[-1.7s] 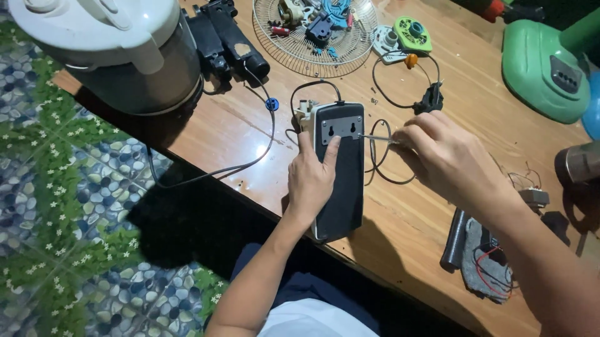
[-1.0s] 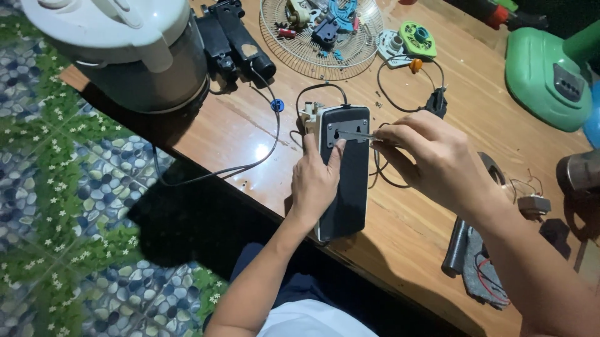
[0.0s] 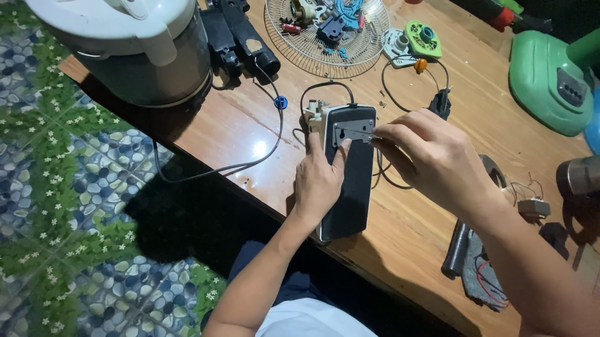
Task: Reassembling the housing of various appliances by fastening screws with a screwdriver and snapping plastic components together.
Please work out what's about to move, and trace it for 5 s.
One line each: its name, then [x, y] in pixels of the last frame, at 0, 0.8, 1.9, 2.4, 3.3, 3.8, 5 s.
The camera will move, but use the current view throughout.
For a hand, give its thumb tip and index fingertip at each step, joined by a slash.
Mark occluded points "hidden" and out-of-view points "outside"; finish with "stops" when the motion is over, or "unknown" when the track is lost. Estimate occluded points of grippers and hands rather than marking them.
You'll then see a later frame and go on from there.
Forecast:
clear-handled screwdriver: [372, 136] [372, 135] [363, 133] [361, 134] [402, 132] stops
right hand: [381, 143]/[378, 131] [381, 139]/[381, 132] [371, 137]/[378, 126] [361, 141]/[379, 136] [412, 141]/[413, 132] [412, 139]/[418, 133] [417, 141]/[412, 134]

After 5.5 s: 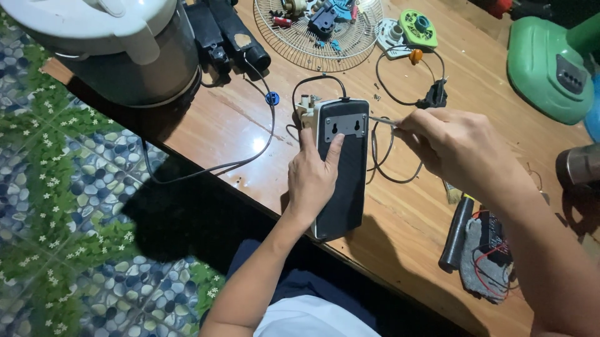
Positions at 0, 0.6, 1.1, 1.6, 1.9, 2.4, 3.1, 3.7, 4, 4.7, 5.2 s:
blue and white wall fan base with black back: [339, 168] [340, 168] [341, 167] [342, 167] [343, 168] [340, 170] [342, 167] [340, 163] [344, 164] [345, 175] [345, 186]
clear-handled screwdriver: [395, 123] [392, 118] [398, 121] [401, 121] [405, 120] [424, 154] [397, 200] [413, 236] stops
left hand: [340, 140]/[316, 138] [340, 138]/[316, 139] [341, 139]/[319, 139] [344, 140]/[319, 137] [345, 138]/[322, 141] [339, 141]/[321, 140] [351, 154]/[335, 153] [333, 142]/[332, 147] [334, 150]/[337, 146] [338, 164]/[341, 156] [350, 171]/[343, 176]
right hand: [406, 132]/[405, 125] [405, 125]/[401, 123] [404, 124]/[418, 125] [412, 129]/[419, 121] [412, 128]/[419, 122] [427, 160]/[431, 157] [395, 202]/[401, 197] [334, 254]/[342, 238] [350, 271]/[340, 274] [333, 297]/[337, 298] [349, 268]/[341, 267]

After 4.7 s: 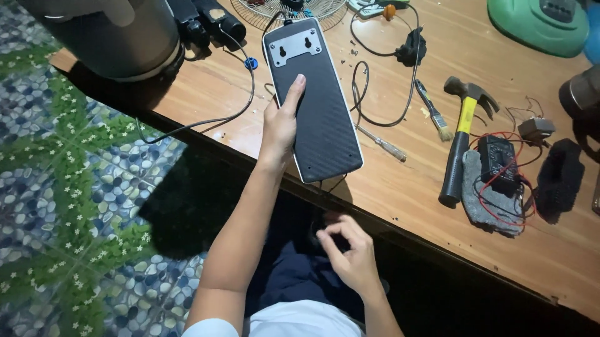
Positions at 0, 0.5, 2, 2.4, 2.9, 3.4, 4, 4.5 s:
blue and white wall fan base with black back: [312, 101] [313, 110] [357, 135] [400, 127] [444, 139] [470, 120] outside outside
left hand: [298, 82]/[309, 86] [313, 89]/[311, 102] [370, 134]/[342, 127] [390, 165]/[373, 138] [333, 125]/[333, 109] [346, 125]/[353, 111] [302, 201]/[306, 217] [257, 216]/[248, 212]
right hand: [321, 237]/[326, 239] [335, 207]/[326, 206] [339, 204]/[389, 156] [365, 186]/[418, 150] [405, 201]/[424, 169] [451, 191]/[435, 146] outside outside

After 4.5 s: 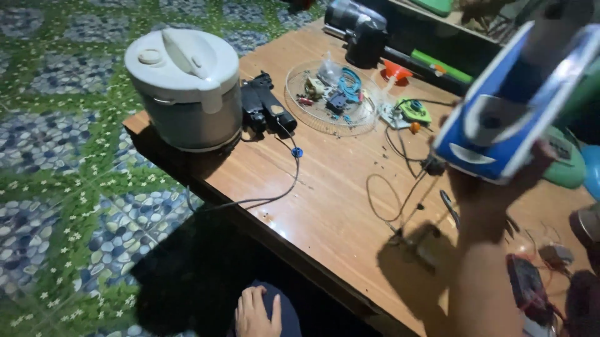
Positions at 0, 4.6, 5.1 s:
blue and white wall fan base with black back: [514, 105] [553, 204] [553, 204]
right hand: [513, 142]/[483, 90] outside outside

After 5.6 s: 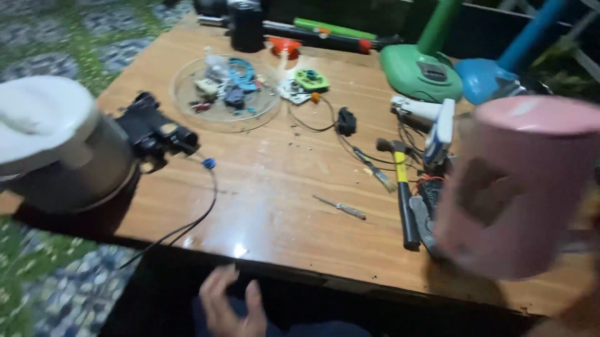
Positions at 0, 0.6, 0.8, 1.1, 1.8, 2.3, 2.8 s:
clear-handled screwdriver: [341, 208] [341, 208] [341, 208] [341, 208] [335, 223] [337, 210] [311, 186]
pink electric kettle: [516, 187] [278, 202] [267, 193] [253, 198] [254, 192] [247, 194] [242, 202]
left hand: [253, 287]/[236, 277] [263, 189]/[261, 180] [258, 176]/[251, 170] [239, 156]/[246, 163] [255, 146]/[249, 151] [270, 167]/[221, 161] [258, 214]/[244, 215]
right hand: [566, 186]/[564, 160] [276, 179]/[273, 149] [257, 189]/[252, 146] [247, 176]/[250, 135] [345, 228]/[347, 224] [351, 218]/[347, 214] [316, 204]/[310, 205]

